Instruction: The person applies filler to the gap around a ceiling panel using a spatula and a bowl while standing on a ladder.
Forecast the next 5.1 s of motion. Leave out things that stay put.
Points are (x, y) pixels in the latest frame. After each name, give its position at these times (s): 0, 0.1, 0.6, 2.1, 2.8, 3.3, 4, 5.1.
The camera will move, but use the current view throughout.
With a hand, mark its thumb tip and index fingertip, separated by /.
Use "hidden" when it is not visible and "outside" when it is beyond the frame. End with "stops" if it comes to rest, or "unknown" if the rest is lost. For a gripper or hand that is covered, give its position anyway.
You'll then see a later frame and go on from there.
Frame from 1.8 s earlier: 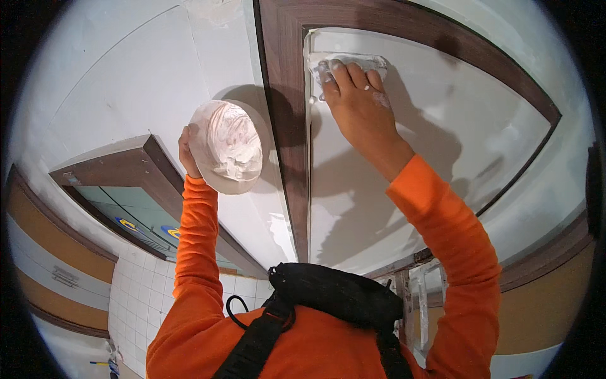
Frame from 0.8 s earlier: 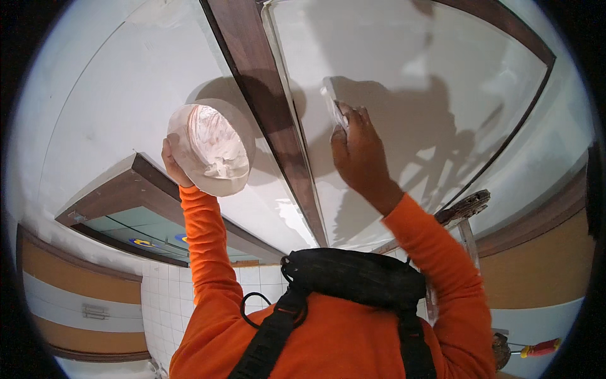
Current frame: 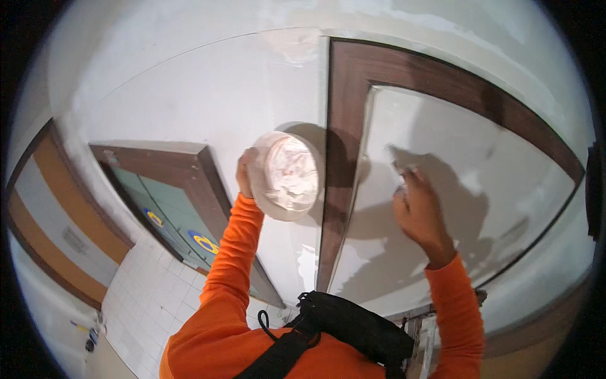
white plastic bowl of filler: (288, 175) (302, 175) (292, 174) (289, 175) (290, 176) (293, 176) hidden (292, 176)
flat filler-covered putty spatula: (398, 167) (412, 146) (399, 165) (388, 208) (403, 151) (416, 124) (416, 125) (366, 208)
left hand: (246, 156)/(264, 145) (253, 154)/(273, 145) (252, 149)/(278, 142) stops
right hand: (400, 193)/(400, 171) (409, 173)/(408, 151) (383, 189)/(382, 170) (373, 223)/(371, 213) (386, 176)/(384, 162) (396, 157)/(395, 129) (396, 162)/(393, 136) (371, 233)/(366, 221)

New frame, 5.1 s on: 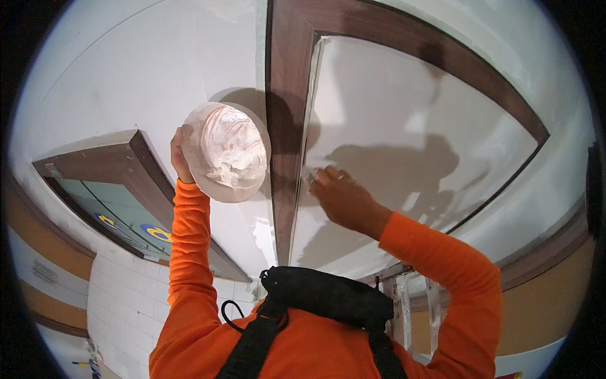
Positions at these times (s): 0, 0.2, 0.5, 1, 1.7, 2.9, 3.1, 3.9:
white plastic bowl of filler: (226, 152) (229, 150) (238, 148) (234, 150) (241, 148) (181, 168) (222, 222) (293, 267)
flat filler-covered putty spatula: (313, 174) (339, 101) (325, 109) (388, 97) outside (504, 109) hidden hidden
left hand: (177, 129)/(204, 117) (180, 131)/(203, 119) (184, 132)/(209, 118) (184, 130)/(210, 119) (185, 133)/(216, 118) (134, 169)/(145, 154) (183, 193)/(205, 188) (278, 268)/(277, 266)
right hand: (323, 201)/(315, 188) (345, 142)/(336, 118) (327, 144)/(318, 121) (409, 111)/(404, 93) outside (530, 146)/(530, 118) unknown

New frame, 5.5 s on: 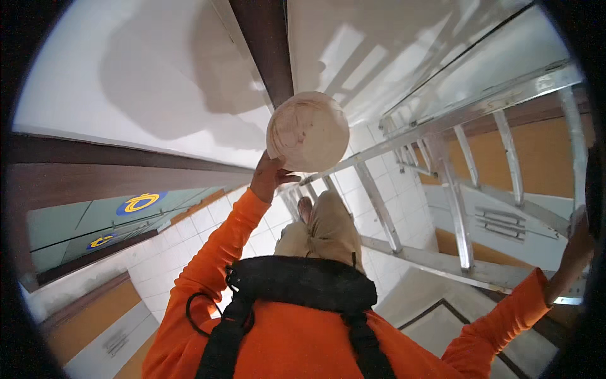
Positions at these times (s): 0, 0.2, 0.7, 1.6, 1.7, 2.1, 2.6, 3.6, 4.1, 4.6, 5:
white plastic bowl of filler: (308, 132) (335, 113) (426, 94) (449, 112) (448, 113) (450, 117) (449, 111) (412, 82) (296, 121) (46, 233) hidden
flat filler-covered putty spatula: hidden hidden hidden (468, 153) (469, 154) (465, 155) (454, 127) (468, 128) (506, 110) hidden hidden
left hand: (278, 159)/(279, 148) (312, 135)/(311, 127) (410, 103)/(403, 99) (427, 104)/(422, 101) (427, 105)/(422, 102) (430, 112)/(424, 102) (436, 109)/(426, 99) (386, 74)/(383, 75) (273, 124)/(269, 116) unknown

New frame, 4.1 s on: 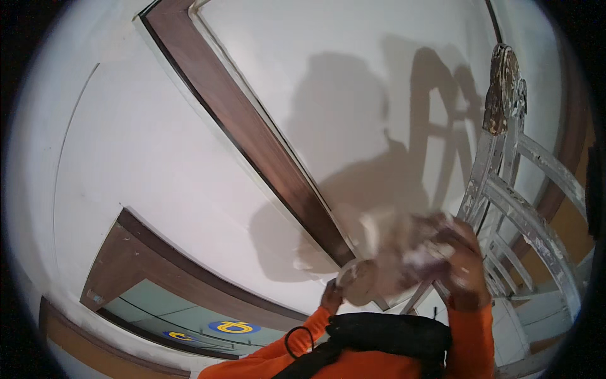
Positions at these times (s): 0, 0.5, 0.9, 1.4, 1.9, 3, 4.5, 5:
white plastic bowl of filler: (359, 281) (174, 293) (91, 233) (111, 228) (101, 226) (117, 223) (124, 220) (121, 224)
flat filler-covered putty spatula: (409, 249) (295, 111) (261, 122) (278, 57) (301, 93) (333, 125) (305, 148) (300, 90)
left hand: (341, 284)/(340, 278) (144, 288)/(154, 272) (75, 246)/(83, 236) (93, 246)/(100, 235) (86, 241)/(91, 231) (92, 233)/(100, 220) stops
right hand: (438, 241)/(433, 220) (302, 143)/(301, 117) (262, 153)/(269, 122) (303, 70)/(284, 58) (305, 127)/(289, 115) (337, 140)/(312, 125) (297, 178)/(299, 147) (311, 118)/(295, 100)

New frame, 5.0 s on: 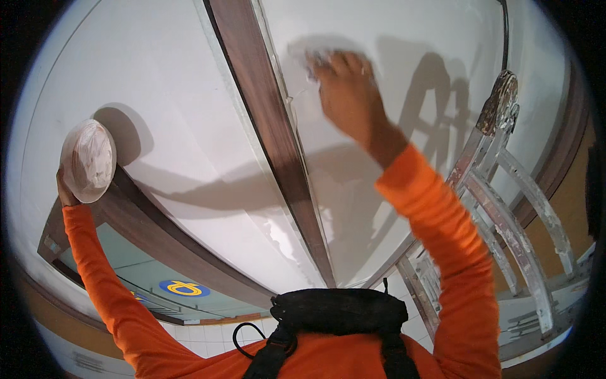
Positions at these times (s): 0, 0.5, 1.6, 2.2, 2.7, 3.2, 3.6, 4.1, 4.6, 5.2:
flat filler-covered putty spatula: (322, 53) (315, 58) (299, 146) (319, 56) (339, 158) (333, 102) (344, 137) (334, 113) (339, 189) (315, 171)
right hand: (324, 81)/(314, 60) (319, 86)/(303, 69) (287, 168)/(300, 139) (316, 83)/(305, 65) (331, 184)/(321, 168) (325, 138)/(311, 119) (338, 161)/(324, 142) (328, 143)/(314, 126) (341, 203)/(339, 191) (303, 189)/(317, 168)

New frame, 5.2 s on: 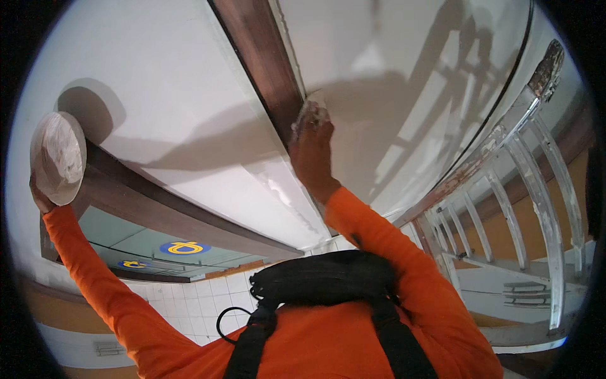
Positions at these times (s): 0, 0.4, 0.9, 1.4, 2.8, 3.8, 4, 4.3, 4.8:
white plastic bowl of filler: (59, 158) (59, 159) (113, 196) (242, 241) (246, 239) (242, 247) (255, 230) (263, 208) (273, 201)
flat filler-covered putty spatula: (312, 113) (316, 128) (339, 127) (340, 96) (340, 119) (334, 166) (328, 172) (311, 198) (284, 179)
left hand: (35, 168)/(43, 151) (34, 166)/(44, 149) (70, 213)/(82, 188) (206, 238)/(218, 227) (217, 239)/(232, 230) (217, 248)/(229, 239) (224, 236)/(234, 230) (227, 215)/(237, 210) (248, 196)/(249, 201)
right hand: (298, 134)/(314, 109) (327, 140)/(320, 122) (354, 132)/(347, 126) (338, 119)/(341, 98) (335, 147)/(320, 130) (331, 185)/(325, 170) (335, 182)/(333, 170) (325, 200)/(319, 194) (297, 184)/(289, 179)

